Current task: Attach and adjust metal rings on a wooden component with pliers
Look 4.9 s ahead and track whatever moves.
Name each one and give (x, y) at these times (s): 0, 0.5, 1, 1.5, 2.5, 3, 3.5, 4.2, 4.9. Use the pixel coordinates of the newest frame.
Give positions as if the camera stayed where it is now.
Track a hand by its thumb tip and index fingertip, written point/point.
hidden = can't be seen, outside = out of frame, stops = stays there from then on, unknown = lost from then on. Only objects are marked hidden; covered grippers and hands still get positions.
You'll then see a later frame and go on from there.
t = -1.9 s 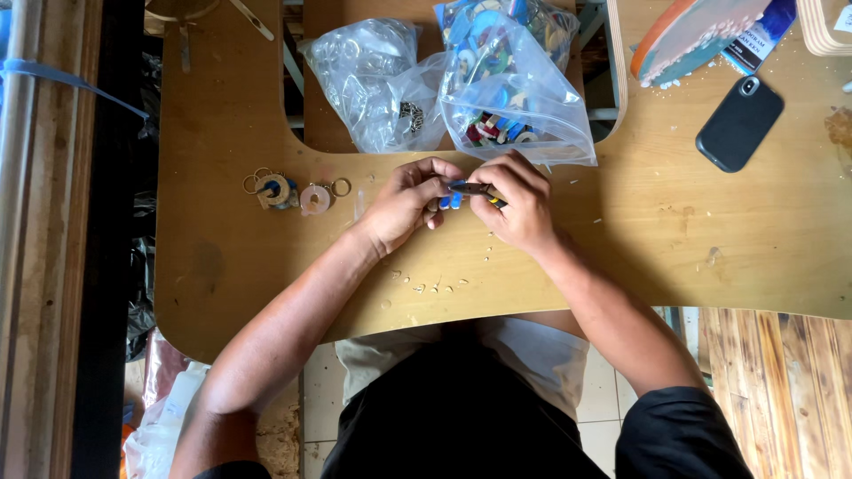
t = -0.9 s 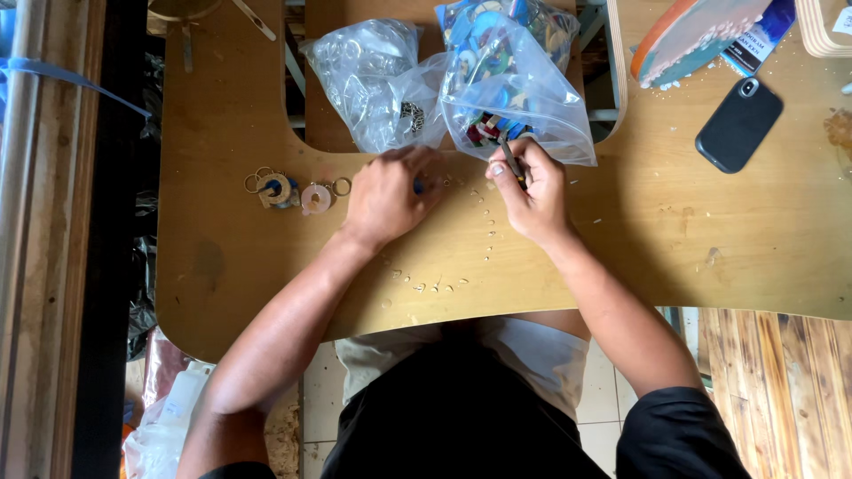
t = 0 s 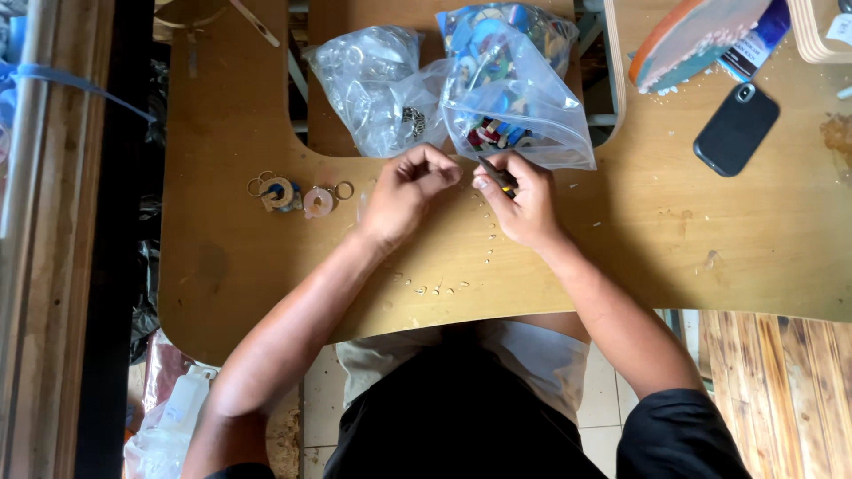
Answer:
black pliers with yellow-trimmed handles: (498, 177) (491, 195) (489, 194) (487, 194) (481, 210) (501, 186) (503, 173) (504, 173) (494, 179)
blue and wood letter E charm: (429, 204) (434, 213) (434, 211) (436, 212) (432, 217) (454, 193) (457, 188) (464, 192) (467, 209)
left hand: (459, 174)/(462, 168) (463, 186)/(463, 188) (461, 183)/(460, 183) (463, 188)/(462, 187) (463, 197)/(463, 202) (454, 195)/(463, 180) (463, 195)/(459, 175) (469, 199)/(465, 179) (473, 194)/(477, 194)
right hand: (481, 173)/(480, 174) (476, 183)/(478, 186) (476, 183)/(475, 188) (477, 182)/(476, 188) (474, 192)/(470, 198) (488, 182)/(482, 181) (493, 176)/(487, 178) (494, 178)/(487, 181) (486, 182)/(480, 184)

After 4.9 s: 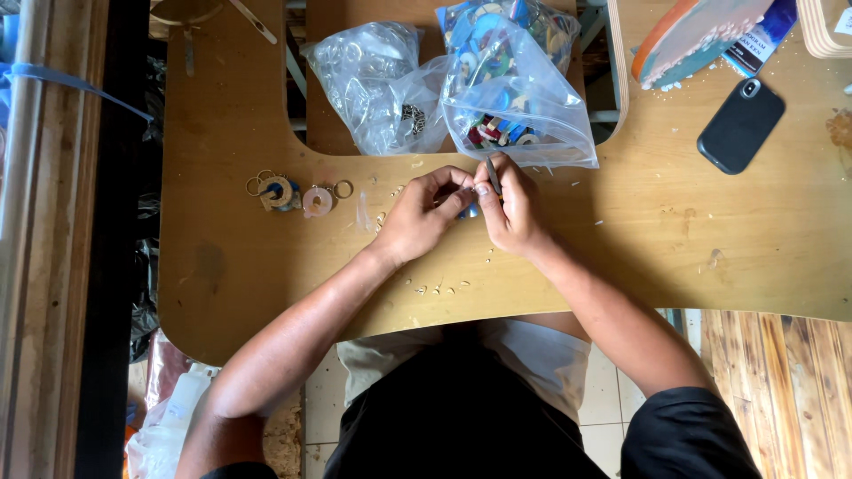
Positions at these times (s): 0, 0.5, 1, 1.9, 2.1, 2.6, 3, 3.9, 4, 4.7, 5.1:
black pliers with yellow-trimmed handles: (494, 177) (486, 184) (475, 199) (470, 204) (473, 199) (487, 192) (498, 172) (481, 196) (478, 196) stops
blue and wood letter E charm: (467, 208) (463, 200) (444, 199) (440, 199) (438, 198) (444, 193) (438, 173) hidden hidden hidden hidden
left hand: (473, 192)/(477, 192) (465, 190)/(466, 187) (463, 202)/(464, 190) (454, 204)/(453, 187) (453, 203)/(454, 187) (459, 193)/(458, 183) (450, 169)/(453, 167) (446, 165)/(443, 167) stops
right hand: (486, 180)/(480, 182) (478, 183)/(476, 181) (474, 195)/(469, 189) (472, 196)/(464, 194) (469, 198)/(469, 190) (475, 190)/(473, 178) (502, 166)/(481, 169) (474, 207)/(466, 214) stops

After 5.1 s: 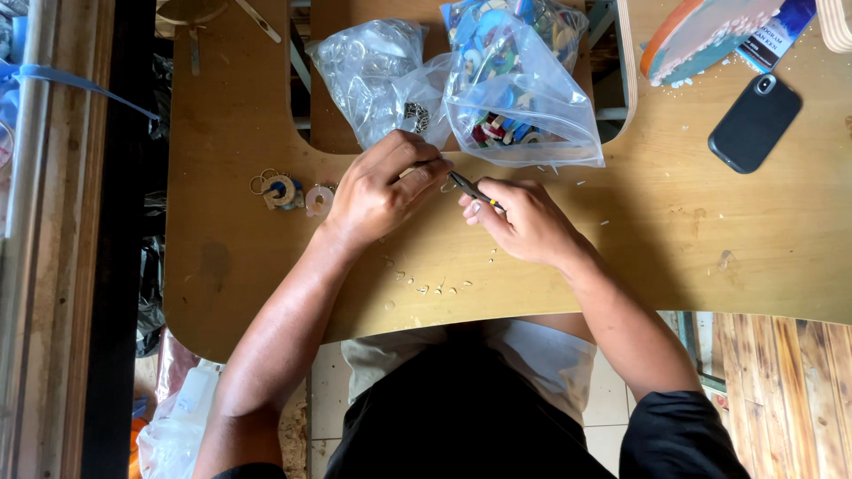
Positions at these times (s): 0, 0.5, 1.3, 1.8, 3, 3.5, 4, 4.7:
black pliers with yellow-trimmed handles: (474, 192) (473, 191) (471, 193) (469, 191) (473, 199) (470, 197) (470, 199) (501, 173)
left hand: (444, 162)/(439, 173) (444, 163)/(439, 171) (448, 167)/(443, 175) (446, 165)/(439, 172) (450, 166)/(446, 172) (449, 172)/(447, 175) (451, 176)/(451, 180) (359, 178)/(361, 168)
right hand: (475, 204)/(471, 216) (477, 206)/(474, 220) (476, 205)/(484, 222) (476, 211)/(477, 229) (476, 211)/(454, 215) (477, 209)/(467, 221) (469, 211)/(479, 233) (489, 189)/(474, 185)

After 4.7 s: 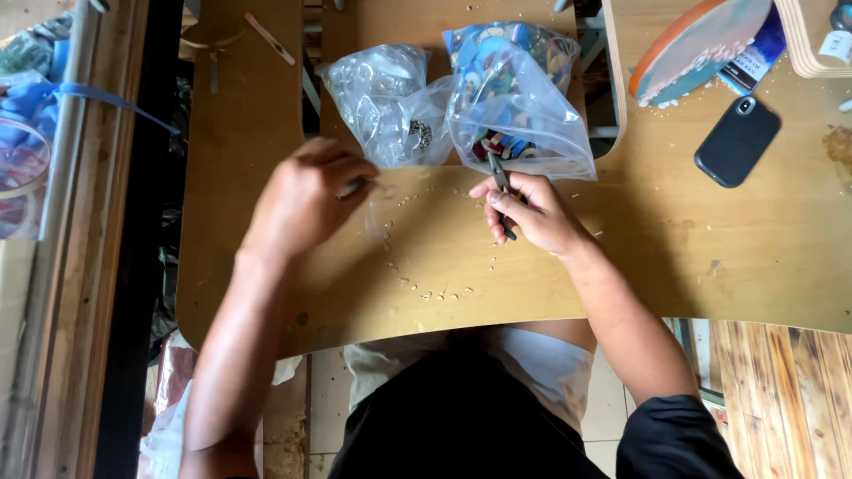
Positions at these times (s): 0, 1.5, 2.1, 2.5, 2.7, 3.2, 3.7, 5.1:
black pliers with yellow-trimmed handles: (501, 182) (499, 275) (519, 222) (484, 147) (429, 108) (442, 103) (455, 99) (470, 198)
blue and wood letter E charm: (353, 186) (305, 206) stops
light blue and wood letter charm: hidden hidden (512, 128) (412, 143) (398, 150) (393, 149) (401, 154) hidden
metal key ring with chain: hidden hidden hidden hidden hidden hidden (435, 122) (439, 179)
left hand: (368, 185)/(370, 175) (508, 133)/(510, 135) (501, 121)/(506, 111) (405, 143)/(415, 128) (388, 156)/(406, 141) (382, 158)/(398, 145) (390, 164)/(411, 149) (437, 177)/(440, 182)
right hand: (489, 197)/(475, 194) (504, 304)/(481, 303) (507, 234)/(482, 240) (465, 150)/(466, 150) (427, 116)/(426, 121) (424, 131)/(420, 122) (442, 111)/(443, 107) (447, 203)/(449, 195)

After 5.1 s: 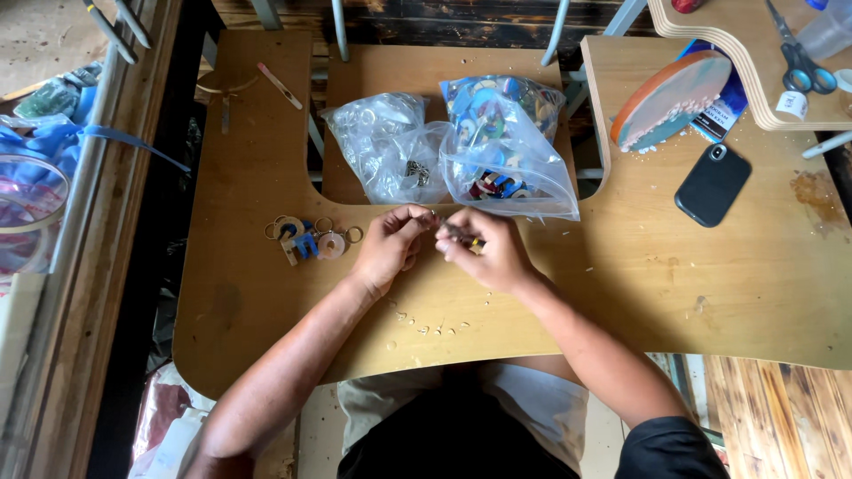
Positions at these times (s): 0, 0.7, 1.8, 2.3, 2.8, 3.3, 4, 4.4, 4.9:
black pliers with yellow-trimmed handles: (463, 238) (461, 214) (454, 223) (453, 231) (451, 228) (443, 232) stops
metal key ring with chain: (434, 220) (427, 211) (416, 205) (415, 204) (422, 213) (420, 221) (418, 219) (424, 214) hidden
left hand: (432, 218)/(435, 222) (423, 210)/(428, 211) (416, 211)/(419, 214) (412, 208)/(414, 212) (425, 216)/(425, 218) (419, 221)/(420, 228) (421, 219)/(422, 223) stops
right hand: (441, 243)/(443, 235) (464, 223)/(451, 223) (458, 224)/(456, 235) (446, 236)/(447, 241) (441, 236)/(446, 242) (450, 240)/(448, 242) (451, 240)/(460, 262) stops

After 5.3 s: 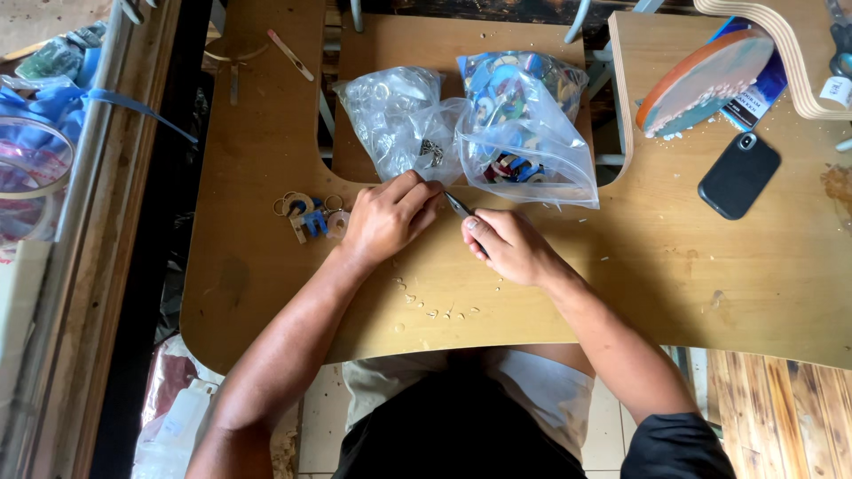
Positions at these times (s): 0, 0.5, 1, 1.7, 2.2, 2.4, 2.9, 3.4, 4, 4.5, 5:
black pliers with yellow-trimmed handles: (461, 209) (458, 210) (459, 207) (461, 213) (453, 222) (454, 220) (457, 216) (454, 221) (449, 228) stops
light blue and wood letter charm: hidden hidden hidden (416, 183) (423, 198) (423, 200) (425, 200) (425, 202) (429, 214) stops
metal key ring with chain: hidden hidden hidden (441, 204) (432, 216) (435, 213) (439, 204) (437, 214) (432, 224) hidden hidden
left hand: (437, 192)/(434, 196) (436, 195)/(438, 196) (436, 192)/(437, 194) (420, 191)/(419, 153) (411, 204)/(441, 175) (414, 205)/(446, 177) (416, 204)/(450, 180) (418, 205)/(452, 182) (418, 214)/(452, 199) (426, 217)/(461, 210) (417, 206)/(452, 199)
right hand: (470, 222)/(472, 249) (466, 224)/(473, 255) (469, 221)/(473, 251) (471, 225)/(473, 254) (463, 233)/(469, 260) (464, 232)/(470, 260) (468, 226)/(474, 254) (467, 233)/(471, 251) (465, 235)/(478, 253) (464, 246)/(472, 265) (467, 244)/(472, 268)

